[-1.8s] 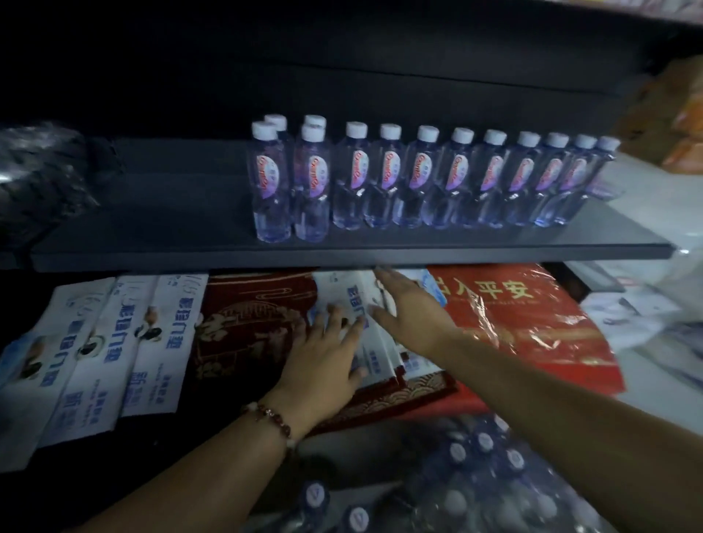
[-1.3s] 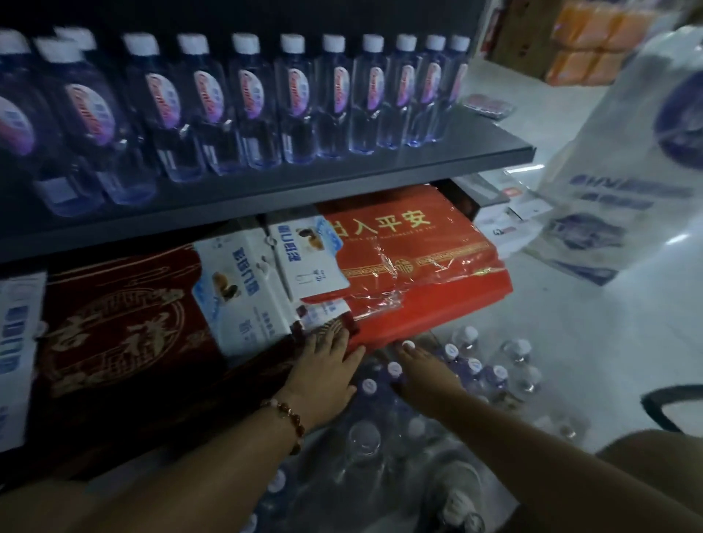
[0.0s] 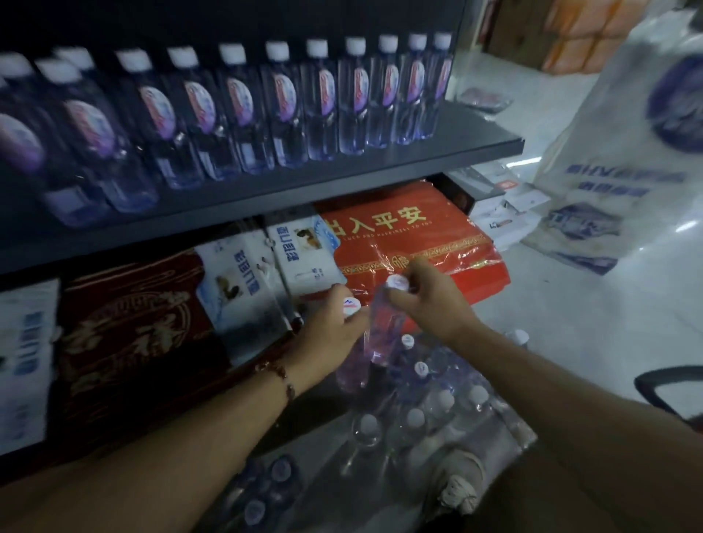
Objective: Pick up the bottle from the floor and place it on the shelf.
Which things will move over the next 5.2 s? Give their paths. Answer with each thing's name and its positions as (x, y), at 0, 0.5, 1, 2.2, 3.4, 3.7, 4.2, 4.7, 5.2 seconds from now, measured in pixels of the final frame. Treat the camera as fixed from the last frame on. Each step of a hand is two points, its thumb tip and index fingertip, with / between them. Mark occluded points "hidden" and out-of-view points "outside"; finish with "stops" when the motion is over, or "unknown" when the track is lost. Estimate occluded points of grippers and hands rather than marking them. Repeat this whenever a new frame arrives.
purple water bottle with white cap: (386, 321) (318, 354) (259, 319) (164, 151) (161, 133) stops
purple water bottle with white cap: (353, 352) (272, 399) (193, 343) outside (107, 228) (177, 251) (235, 216) (216, 129) (200, 130)
left hand: (370, 307)/(359, 307) (314, 327)/(316, 311) (156, 244)/(174, 264) (84, 235)/(3, 178) (169, 234)/(115, 185) (222, 258)/(177, 219) (225, 251)/(204, 205) (226, 263)/(204, 205) (208, 259)/(179, 199)
right hand: (384, 292)/(401, 289) (300, 286)/(308, 288) (260, 331)/(250, 341) (157, 187)/(174, 176) (162, 238)/(158, 249) (208, 325)/(202, 278) (241, 268)/(248, 245) (211, 182)/(230, 162) (202, 179)/(221, 152)

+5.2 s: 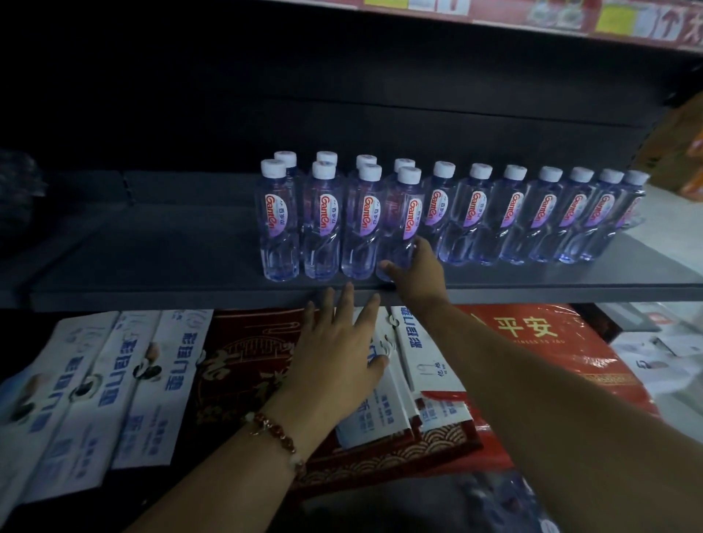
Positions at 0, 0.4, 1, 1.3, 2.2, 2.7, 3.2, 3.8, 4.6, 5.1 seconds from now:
purple water bottle with white cap: hidden hidden outside outside (573, 520) (641, 485) (504, 449) (474, 427) (506, 357) (456, 240)
purple water bottle with white cap: hidden hidden (524, 501) (524, 501) (526, 506) (570, 476) (447, 506) (376, 407) (417, 342) (402, 303)
left hand: (388, 347)/(376, 285) (407, 366)/(399, 304) (529, 494)/(537, 448) (528, 501)/(542, 481) (537, 476)/(525, 463) (609, 394)/(590, 395) (518, 424)/(501, 400) (366, 288)/(361, 302) (458, 358)/(411, 317) (429, 323)/(389, 282)
right hand: (383, 264)/(403, 242) (399, 274)/(421, 238) outside/(591, 512) outside (581, 500)/(587, 494) (635, 406)/(618, 418) (521, 364)/(473, 361) (473, 460)/(422, 437) (484, 376)/(470, 370) (428, 268)/(443, 260)

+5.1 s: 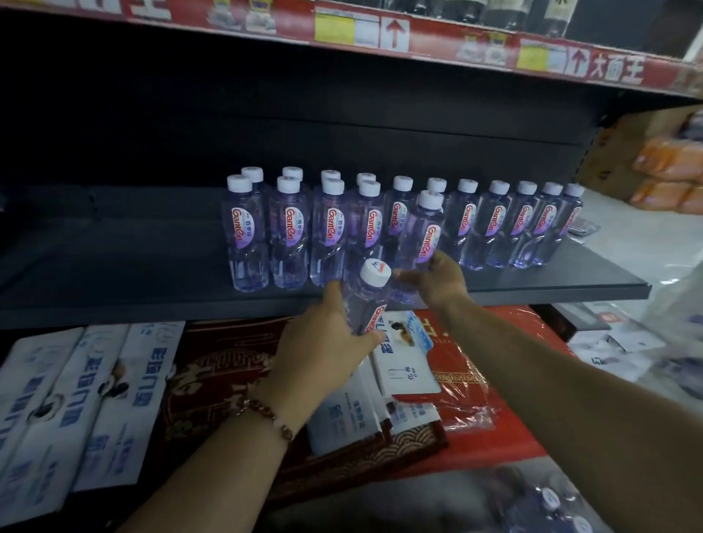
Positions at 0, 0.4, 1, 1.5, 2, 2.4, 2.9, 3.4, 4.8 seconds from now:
purple water bottle with white cap: (416, 248) (400, 231) (400, 229) (398, 235) stops
purple water bottle with white cap: (362, 308) (362, 305) (372, 313) (407, 352) (428, 382) (448, 356) (466, 253) (429, 237) hidden
left hand: (388, 325)/(351, 288) (387, 326)/(353, 291) (401, 331)/(370, 293) (449, 345)/(402, 321) (451, 388)/(423, 356) (440, 387)/(423, 330) (414, 350)/(399, 297) (399, 335)/(384, 287) (563, 518)/(562, 496)
right hand: (391, 275)/(405, 267) (378, 259)/(392, 244) (380, 264)/(393, 253) (404, 419)/(404, 373) (408, 436)/(413, 398) (421, 400)/(426, 371) (432, 276)/(446, 270) (409, 266)/(423, 253) outside/(581, 510)

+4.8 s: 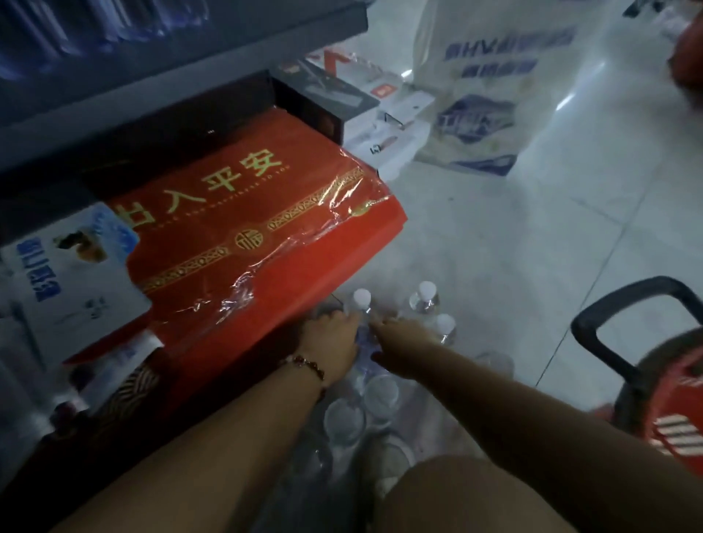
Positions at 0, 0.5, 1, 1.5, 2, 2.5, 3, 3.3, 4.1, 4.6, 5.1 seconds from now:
purple water bottle with white cap: (373, 349) (363, 356) (249, 285) (16, 408) (4, 389) outside outside (16, 340) (13, 34) outside outside
purple water bottle with white cap: (343, 357) (324, 367) (53, 457) hidden hidden hidden hidden hidden hidden hidden outside
left hand: (354, 343)/(352, 319) (332, 346)/(320, 337) (60, 327)/(60, 344) unknown
right hand: (375, 350)/(374, 318) (362, 343)/(368, 326) (124, 295)/(175, 267) unknown

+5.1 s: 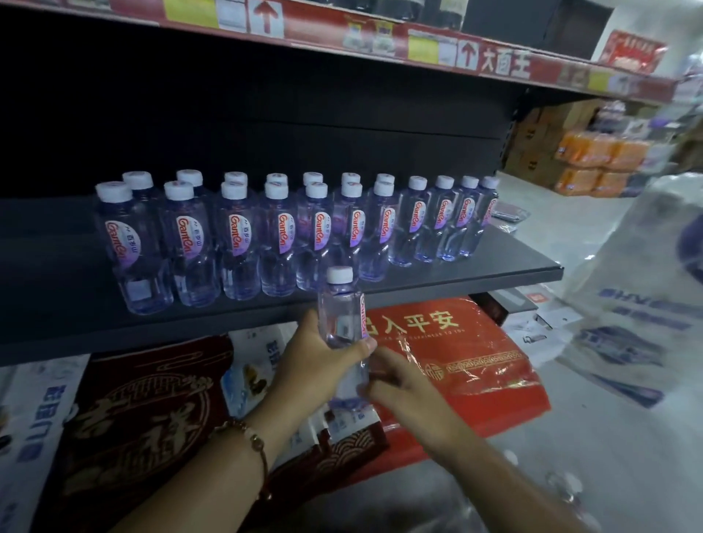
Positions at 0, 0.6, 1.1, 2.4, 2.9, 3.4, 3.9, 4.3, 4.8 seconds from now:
purple water bottle with white cap: (344, 335) (393, 364) (436, 277) hidden hidden (406, 231) stops
purple water bottle with white cap: hidden hidden (539, 527) (539, 527) (542, 528) (505, 505) outside outside (454, 484)
left hand: (377, 343)/(345, 324) (415, 370)/(399, 346) (390, 363)/(381, 301) (474, 430)/(472, 383) (511, 520)/(519, 479) outside/(350, 509) outside outside (417, 416)/(400, 412)
right hand: (360, 389)/(350, 348) (384, 408)/(381, 380) (413, 303)/(423, 294) (536, 443)/(545, 406) (547, 527)/(540, 508) (516, 497)/(513, 481) (450, 501)/(450, 477) (425, 486)/(440, 479) (431, 386)/(427, 387)

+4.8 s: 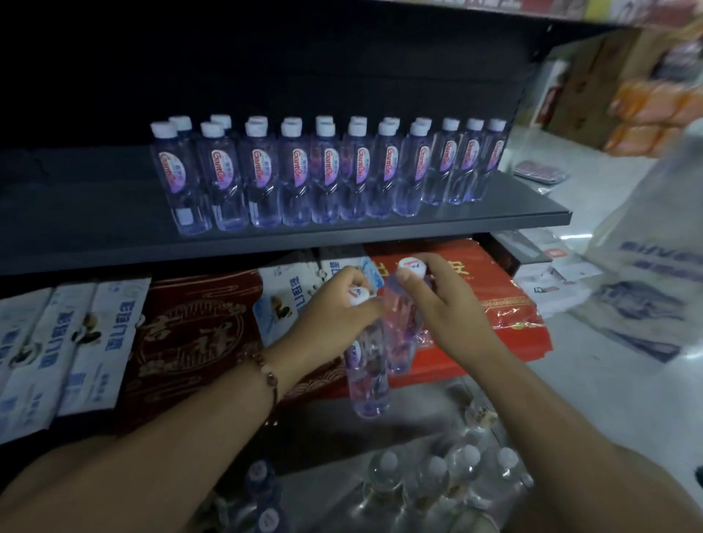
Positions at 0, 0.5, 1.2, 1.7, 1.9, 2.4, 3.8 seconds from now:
purple water bottle with white cap: (402, 316) (412, 295) (425, 282) (453, 241) (454, 216) (442, 174) (436, 166)
purple water bottle with white cap: (366, 354) (376, 350) (366, 277) (374, 244) (371, 234) (368, 214) (387, 258)
left hand: (392, 296)/(380, 293) (414, 284)/(412, 278) (384, 242)/(360, 237) (398, 272)/(376, 246) (397, 264)/(376, 237) (394, 246)/(374, 221) (410, 282)/(386, 257)
right hand: (402, 270)/(399, 271) (403, 268)/(399, 265) (416, 298)/(378, 292) (431, 257)/(428, 264) (432, 239)/(442, 235) (427, 202)/(437, 190) (386, 304)/(387, 278)

